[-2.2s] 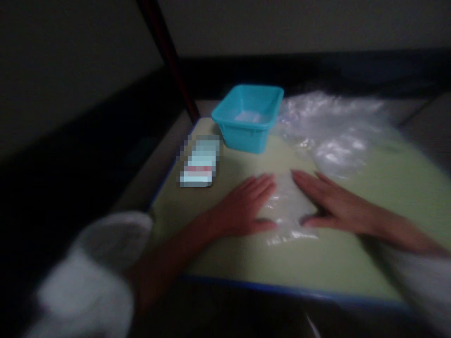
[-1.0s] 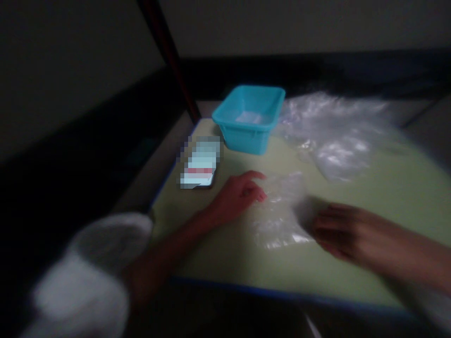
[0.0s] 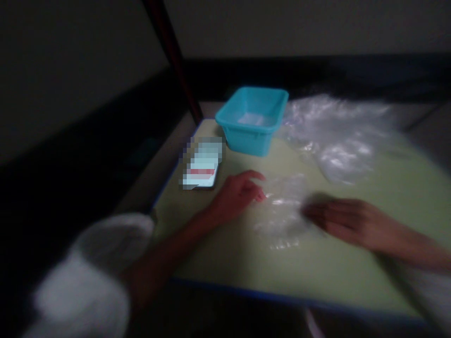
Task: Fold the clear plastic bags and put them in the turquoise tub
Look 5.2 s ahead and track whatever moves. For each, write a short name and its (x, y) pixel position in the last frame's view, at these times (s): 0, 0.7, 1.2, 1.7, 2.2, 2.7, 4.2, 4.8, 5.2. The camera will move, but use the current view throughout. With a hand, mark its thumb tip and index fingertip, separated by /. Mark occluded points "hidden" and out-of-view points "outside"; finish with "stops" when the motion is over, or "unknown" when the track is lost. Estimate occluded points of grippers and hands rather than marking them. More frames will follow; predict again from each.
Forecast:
clear plastic bag: (283, 210) (287, 193) (284, 189) (284, 190) (285, 189) (285, 189) (286, 188) stops
left hand: (260, 190)/(264, 183) (250, 186)/(254, 181) (255, 190)/(253, 176) (249, 201)/(256, 181) (252, 198)/(256, 178) (253, 199)/(252, 171) (255, 203)/(253, 202) (254, 199)/(254, 201) (253, 198)/(254, 188)
right hand: (328, 225)/(310, 225) (316, 200)/(323, 208) (306, 192)/(313, 182) (306, 192)/(311, 180) (308, 193)/(315, 180) (309, 188)/(317, 177) (308, 189)/(315, 178) (309, 189)/(316, 178) (311, 187)/(317, 176)

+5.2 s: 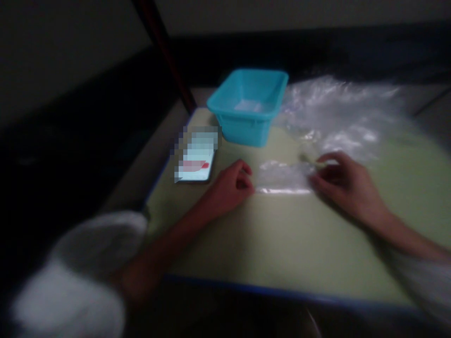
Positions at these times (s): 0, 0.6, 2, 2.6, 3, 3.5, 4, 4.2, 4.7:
clear plastic bag: (284, 177) (285, 177) (289, 180) (282, 180) (282, 180) (277, 194) stops
left hand: (251, 191)/(252, 181) (251, 188)/(253, 166) (302, 196)/(281, 164) (284, 193)/(270, 164) (262, 196)/(268, 162) (257, 182)/(263, 160) (278, 216)/(281, 181) (280, 216)/(282, 181) (283, 218)/(283, 181)
right hand: (311, 178)/(318, 167) (311, 176)/(315, 164) (298, 198)/(295, 164) (296, 197)/(292, 165) (306, 179)/(298, 163) (309, 215)/(300, 217) (315, 230)/(302, 231) (315, 232)/(302, 231) (315, 235)/(297, 225)

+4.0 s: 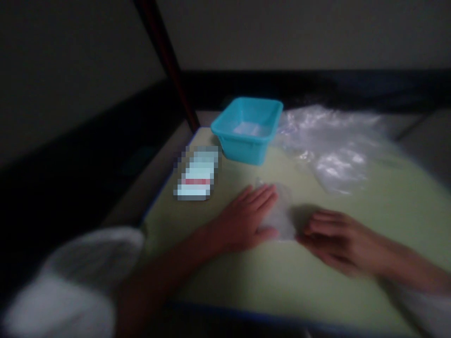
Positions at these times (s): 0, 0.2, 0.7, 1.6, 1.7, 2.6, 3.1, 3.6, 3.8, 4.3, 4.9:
left hand: (277, 234)/(279, 199) (278, 235)/(280, 199) (281, 237)/(281, 199) (264, 215)/(267, 212) (265, 217)/(266, 215) (270, 241)/(268, 220) (269, 248)/(269, 219) (273, 251)/(273, 220) (283, 252)/(289, 224) (282, 282)/(301, 235) (280, 281)/(302, 237)
right hand: (314, 251)/(301, 251) (314, 253)/(301, 251) (314, 256)/(296, 245) (313, 248)/(302, 248) (313, 248)/(301, 247) (306, 247)/(294, 244) (312, 249)/(301, 251) (316, 247)/(300, 245) (317, 245)/(313, 251) (326, 254)/(308, 251) (325, 251)/(314, 252)

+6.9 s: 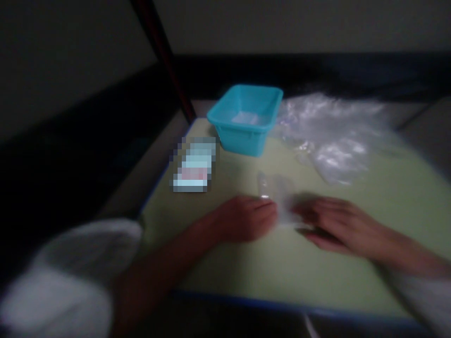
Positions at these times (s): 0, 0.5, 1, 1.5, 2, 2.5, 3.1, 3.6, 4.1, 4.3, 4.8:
clear plastic bag: (279, 200) (283, 202) (284, 195) (281, 194) (280, 192) (279, 193) (279, 193) (280, 192) (296, 187) stops
right hand: (307, 235)/(304, 231) (307, 225)/(298, 223) (298, 192)/(302, 195) (291, 216)/(284, 188) (284, 231)/(281, 185) unknown

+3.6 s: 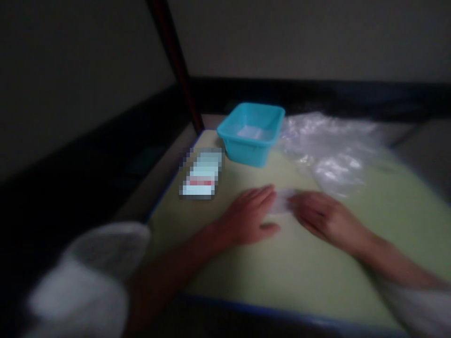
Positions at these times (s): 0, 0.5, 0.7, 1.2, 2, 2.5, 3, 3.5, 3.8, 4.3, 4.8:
clear plastic bag: (282, 202) (297, 197) (296, 199) (295, 199) (293, 147) (307, 119) (264, 122) (258, 141) (259, 145) (259, 140) (260, 137)
turquoise plastic tub: (251, 133) (251, 133) (251, 133) (251, 133) (250, 129) (250, 128) (270, 129) (271, 129) (271, 129) (273, 130) (275, 128)
left hand: (277, 227)/(278, 197) (279, 201)/(275, 218) (279, 197)/(280, 210) (274, 191)/(276, 199) (243, 151)/(243, 151) (237, 153)/(236, 154) (250, 159)/(254, 154) (252, 159)/(255, 154) stops
right hand: (300, 216)/(293, 216) (306, 197)/(312, 188) (298, 196)/(307, 183) (298, 194)/(308, 180) (301, 147)/(311, 131) (314, 121)/(329, 103) (278, 115)/(284, 99) (260, 145)/(256, 135) (258, 149)/(256, 131) (252, 150)/(250, 156) (255, 163)/(241, 164)

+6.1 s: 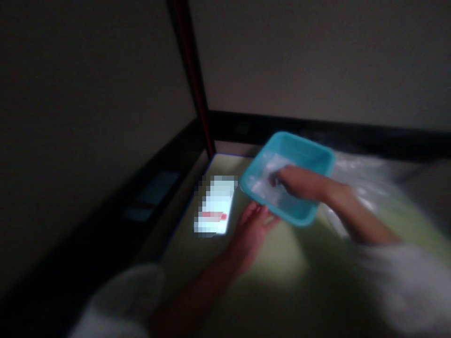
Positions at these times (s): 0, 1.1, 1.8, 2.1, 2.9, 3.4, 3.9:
clear plastic bag: (271, 179) (267, 168) stops
turquoise plastic tub: (288, 178) (269, 166) stops
clear plastic bag: hidden (339, 181) (340, 181) (339, 179) (313, 254) (316, 237) (351, 207)
left hand: (269, 204)/(270, 195) (252, 187)/(251, 187) (252, 187)/(255, 182) (266, 202)/(266, 197) (301, 262)/(297, 233) (274, 228)/(271, 221) (258, 208)/(259, 204)
right hand: (284, 184)/(273, 187) (347, 185)/(349, 185) (356, 178)/(354, 178) (362, 172)/(360, 184) (320, 228)/(316, 235) (342, 210)/(339, 220) (401, 246)/(350, 229)

